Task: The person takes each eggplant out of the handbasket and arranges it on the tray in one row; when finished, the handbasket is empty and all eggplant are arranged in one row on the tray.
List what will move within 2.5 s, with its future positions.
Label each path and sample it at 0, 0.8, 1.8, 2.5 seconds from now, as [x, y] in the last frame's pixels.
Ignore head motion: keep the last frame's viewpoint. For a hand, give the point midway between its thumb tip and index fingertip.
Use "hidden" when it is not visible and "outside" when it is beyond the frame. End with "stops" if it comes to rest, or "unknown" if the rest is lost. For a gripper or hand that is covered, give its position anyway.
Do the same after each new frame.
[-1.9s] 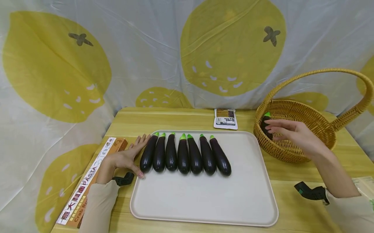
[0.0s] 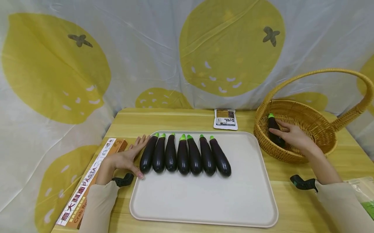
dark purple eggplant with green stem: [275, 131] [285, 132] [233, 152] hidden
right hand: [271, 125] [284, 128] [231, 149] unknown

